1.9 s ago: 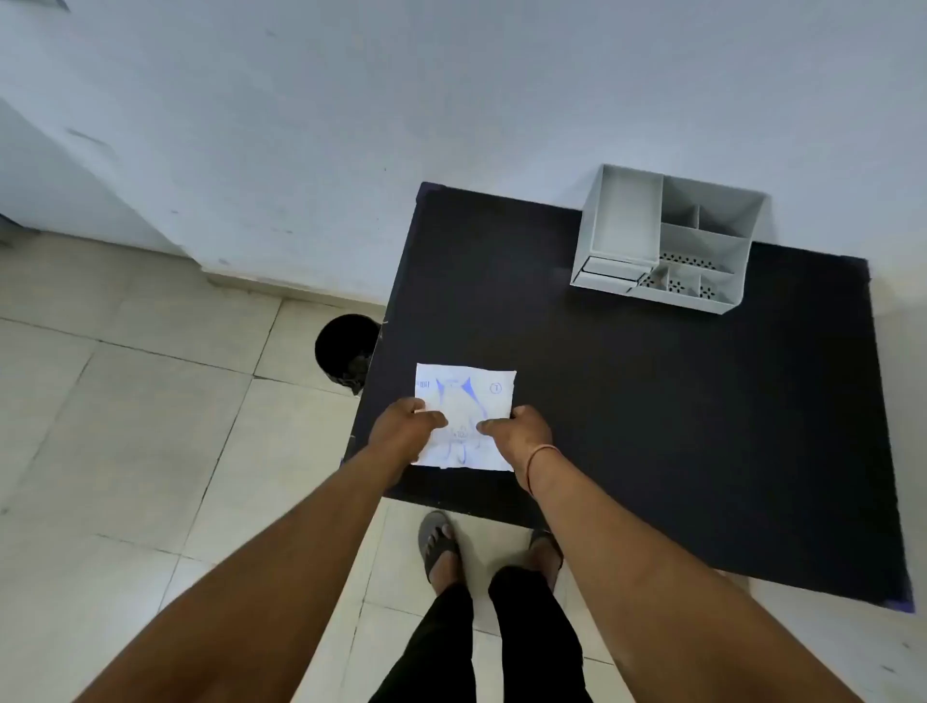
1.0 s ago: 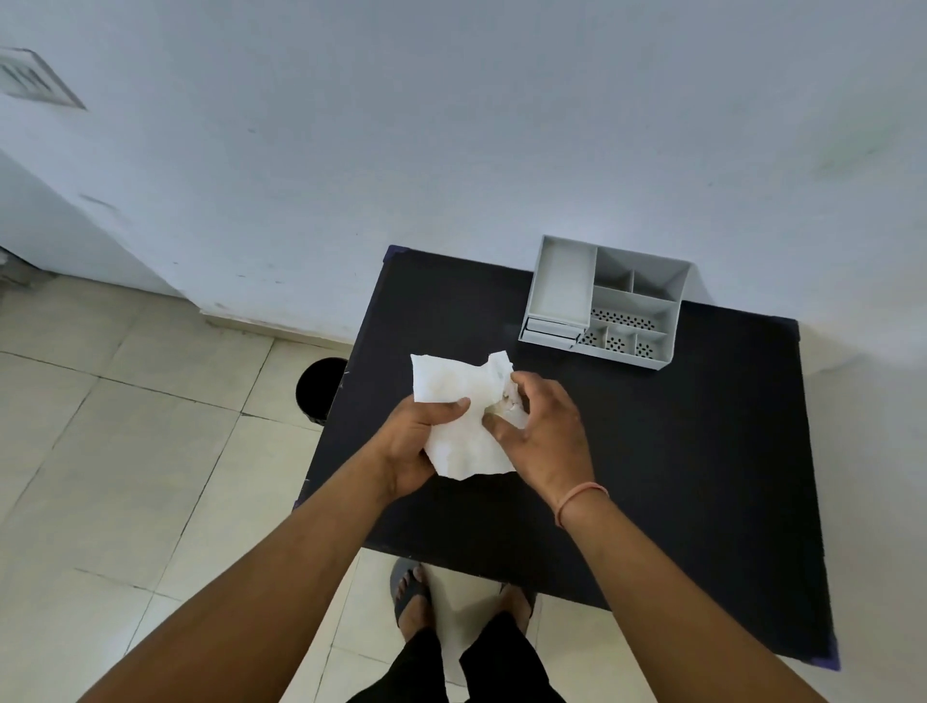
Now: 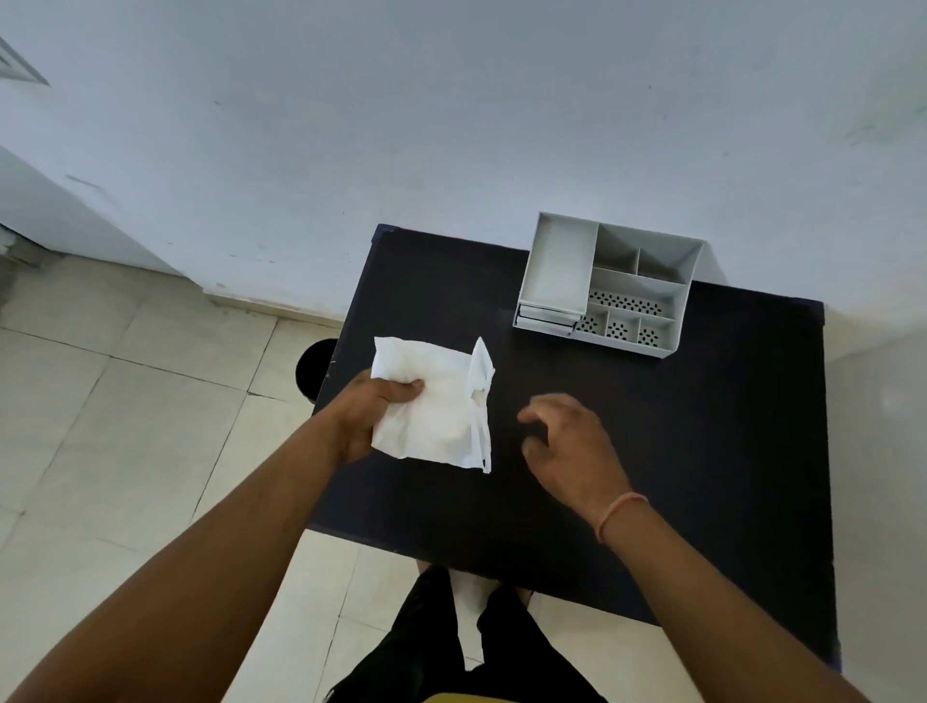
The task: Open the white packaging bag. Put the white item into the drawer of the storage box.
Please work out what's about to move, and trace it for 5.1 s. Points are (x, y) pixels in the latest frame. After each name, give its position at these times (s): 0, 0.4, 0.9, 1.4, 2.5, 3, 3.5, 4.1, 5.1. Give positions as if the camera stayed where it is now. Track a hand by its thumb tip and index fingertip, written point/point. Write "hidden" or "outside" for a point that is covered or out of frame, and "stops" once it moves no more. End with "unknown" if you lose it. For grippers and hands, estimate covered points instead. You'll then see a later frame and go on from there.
white packaging bag: (433, 404) (439, 397) (421, 381) (419, 386) (412, 399) (419, 417) (429, 434) (404, 435) (399, 415)
folded white gloves: hidden hidden hidden hidden hidden hidden hidden (532, 447) (528, 401)
left hand: (425, 392)/(429, 380) (411, 385)/(422, 372) (391, 353)/(407, 350) (386, 358)/(406, 355) (389, 362)/(424, 346) (390, 364)/(413, 380) (396, 388)/(405, 388) (378, 403)/(360, 378) (533, 388)/(534, 385)
right hand: (523, 433)/(508, 419) (478, 407)/(501, 383) (501, 379)/(517, 349) (476, 388)/(478, 398) (463, 449)/(451, 427) (470, 442)/(457, 447) (483, 438)/(469, 425) (540, 456)/(540, 443) (533, 402)/(536, 386)

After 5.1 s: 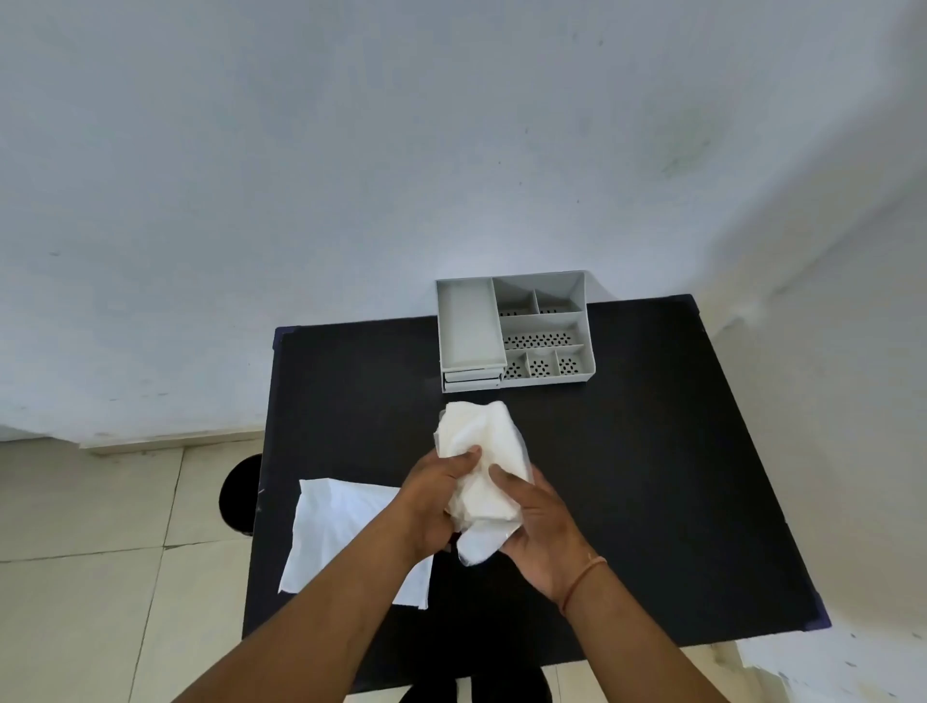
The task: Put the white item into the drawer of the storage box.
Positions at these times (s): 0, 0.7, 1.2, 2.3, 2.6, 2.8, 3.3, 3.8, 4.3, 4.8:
folded white gloves: (482, 471) (579, 423) (584, 420) (522, 423) (498, 425) (495, 422) (485, 420) (486, 420) (488, 409) (488, 407)
small grey drawer: (472, 375) (478, 370) (484, 380) (477, 404) (466, 376) (460, 375) (489, 394) stops
left hand: (483, 455)/(483, 450) (477, 367)/(471, 370) (481, 385)/(488, 399) (466, 438)/(462, 458) (453, 449)/(457, 451) (455, 458)/(464, 456) (454, 425)/(456, 399) (461, 414)/(465, 399) (465, 406)/(475, 395) (474, 404)/(468, 392)
right hand: (488, 473)/(486, 453) (581, 436)/(567, 423) (590, 429)/(571, 414) (522, 430)/(509, 417) (497, 433)/(489, 421) (494, 429)/(488, 418) (485, 422)/(475, 420) (493, 419)/(503, 410) (504, 425)/(501, 405) (517, 431)/(506, 414)

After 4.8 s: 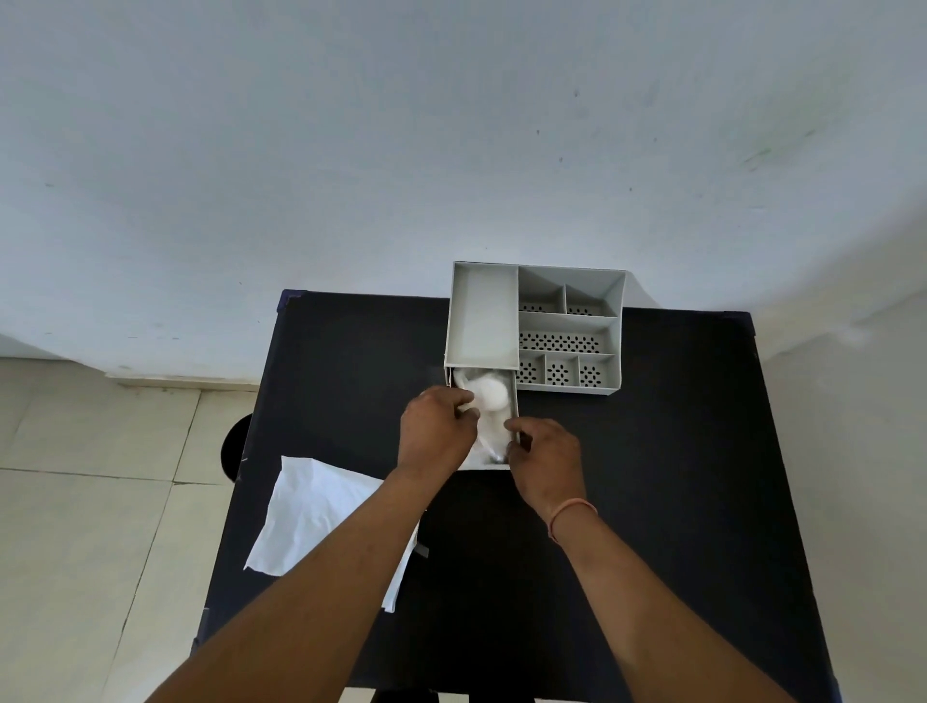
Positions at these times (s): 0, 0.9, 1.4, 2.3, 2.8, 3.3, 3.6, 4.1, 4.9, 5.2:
folded white gloves: (488, 415) (478, 409) (464, 412) (477, 411) (483, 409) (482, 397) (486, 389) (482, 384) (479, 376) hidden
small grey drawer: (485, 423) (485, 423) (485, 423) (475, 411) (479, 410) (480, 395) (483, 392) (479, 383) stops
left hand: (472, 409)/(468, 394) (464, 437)/(465, 442) (435, 430)/(449, 421) (462, 461)/(466, 438) (456, 426)/(460, 416) (480, 418)/(465, 401) (465, 396)/(461, 396) (459, 395)/(458, 394) (465, 385)/(467, 368) (464, 408)/(462, 376)
right hand: (516, 447)/(507, 425) (491, 443)/(490, 402) (488, 428)/(474, 394) (477, 455)/(479, 426) (471, 452)/(482, 421) (496, 430)/(497, 400) (488, 420)/(501, 395) (494, 398)/(499, 394) (489, 386)/(494, 387) (491, 389)/(494, 390)

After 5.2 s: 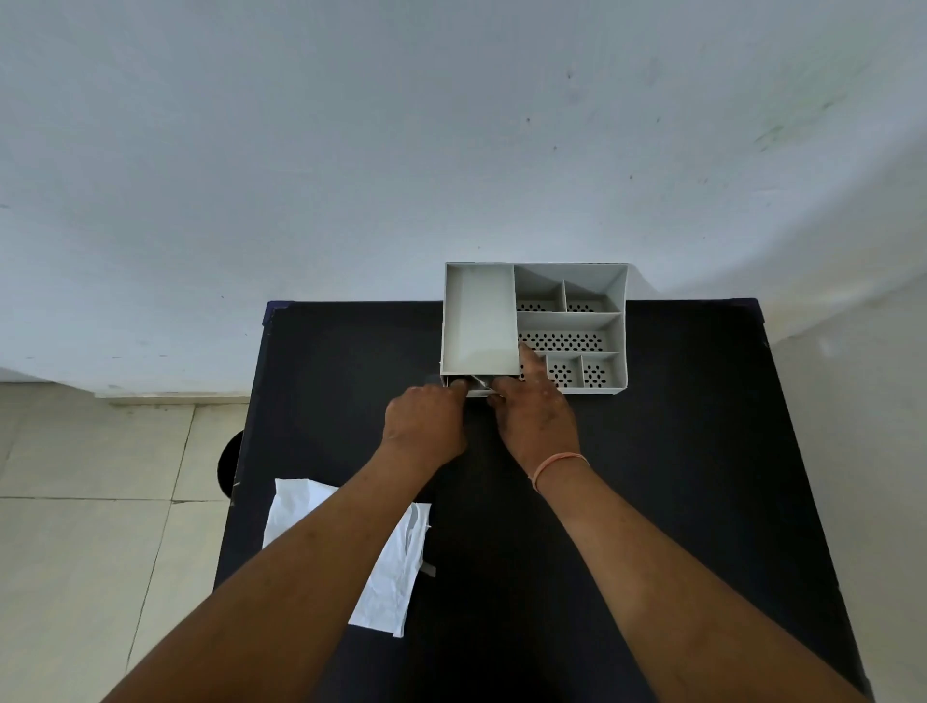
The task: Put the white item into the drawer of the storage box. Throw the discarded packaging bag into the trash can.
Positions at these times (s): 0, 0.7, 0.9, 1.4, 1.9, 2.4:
white packaging bag: (316, 507) (316, 507) (316, 507) (283, 592) (118, 585) outside
left hand: (465, 418)/(460, 384) (438, 412)/(422, 391) (412, 447)/(391, 424) (359, 574)/(328, 526) (219, 554)/(232, 528) (64, 508)/(68, 485)
right hand: (492, 397)/(495, 398) (503, 386)/(515, 344) (449, 445)/(443, 412) (366, 573)/(366, 525) (215, 541)/(234, 509) (90, 503)/(72, 482)

